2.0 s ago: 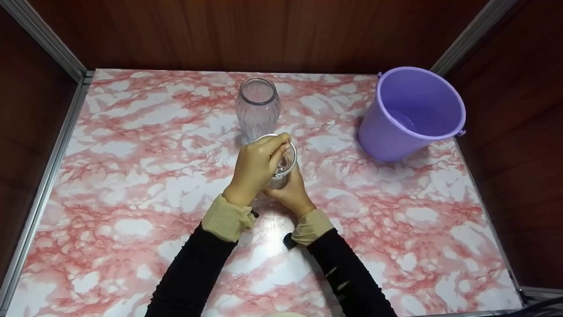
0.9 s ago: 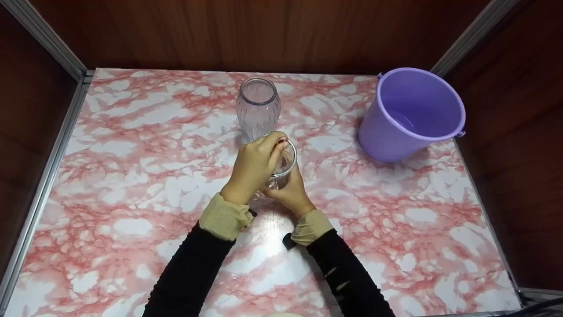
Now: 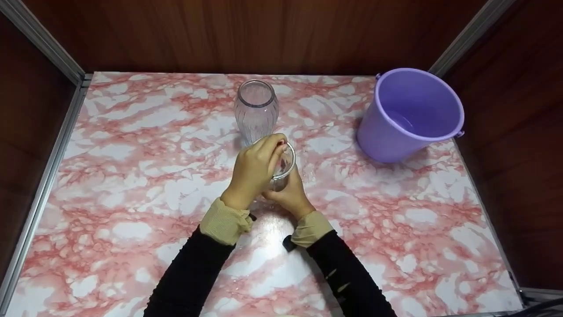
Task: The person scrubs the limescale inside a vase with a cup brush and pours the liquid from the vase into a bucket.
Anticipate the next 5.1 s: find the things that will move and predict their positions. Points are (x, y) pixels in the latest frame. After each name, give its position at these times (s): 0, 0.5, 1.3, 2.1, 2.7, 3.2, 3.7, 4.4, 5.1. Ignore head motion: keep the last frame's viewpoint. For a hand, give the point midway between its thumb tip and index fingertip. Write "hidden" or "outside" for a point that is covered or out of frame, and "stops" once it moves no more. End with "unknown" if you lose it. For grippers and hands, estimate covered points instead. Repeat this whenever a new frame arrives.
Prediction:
pink-handled sponge cup brush: (279, 161) (277, 164) (275, 161) (266, 158) (251, 152) (236, 146) (224, 144) (214, 146) (192, 151)
left hand: (289, 140) (291, 143) (284, 141) (265, 131) (237, 119) (205, 111) (183, 119) (168, 142) (154, 159)

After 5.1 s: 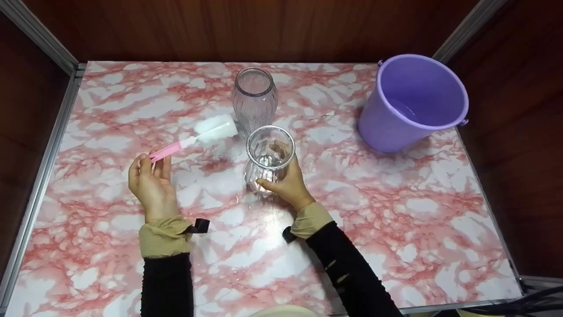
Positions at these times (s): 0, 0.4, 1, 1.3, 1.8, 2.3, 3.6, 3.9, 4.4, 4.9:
pink-handled sponge cup brush: (189, 142) (186, 146) (187, 152) (190, 156) stops
clear faceted glass vase with flared rim: (268, 162) (268, 162) (268, 162) (268, 162) (268, 162) (268, 162) (267, 161) (268, 161) (269, 159) (281, 154)
left hand: (151, 151) (152, 159) (173, 161) (176, 168) (177, 174) (179, 171) (267, 173) (268, 172) (268, 169) (277, 163)
right hand: (271, 159) (271, 159) (271, 159) (271, 159) (271, 159) (271, 159) (272, 159) (273, 158) (273, 157) (281, 151)

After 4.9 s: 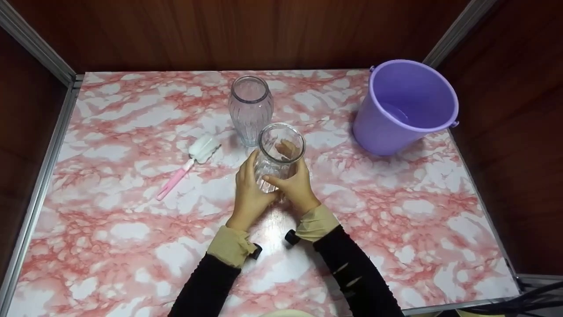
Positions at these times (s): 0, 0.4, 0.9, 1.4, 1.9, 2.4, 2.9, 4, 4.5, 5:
clear faceted glass vase with flared rim: (278, 159) (294, 146) (320, 130) (328, 127) (347, 110) (357, 100) (363, 98) (367, 93) (371, 90) (378, 88)
left hand: (274, 168) (274, 159) (287, 149) (299, 141) (314, 126) (322, 113) (330, 105) (348, 91) (355, 87) (373, 87)
right hand: (278, 156) (303, 137) (330, 120) (339, 115) (362, 102) (370, 91) (376, 90) (386, 85) (392, 84) (399, 84)

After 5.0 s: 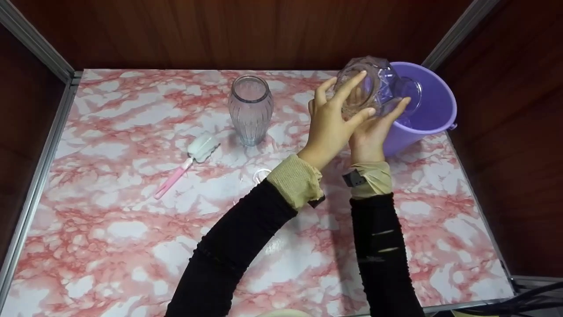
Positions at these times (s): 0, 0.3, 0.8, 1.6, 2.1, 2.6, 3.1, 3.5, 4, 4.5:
clear faceted glass vase with flared rim: (377, 90) (380, 89) (380, 92) (352, 109) (325, 126) (313, 133) (309, 131) (308, 130) (307, 122) (308, 111)
left hand: (373, 89) (379, 92) (370, 97) (315, 120) (298, 138) (291, 146) (297, 142) (298, 137) (300, 128) (300, 120)
right hand: (399, 86) (402, 89) (400, 89) (360, 102) (334, 118) (317, 123) (311, 125) (310, 124) (310, 116) (312, 107)

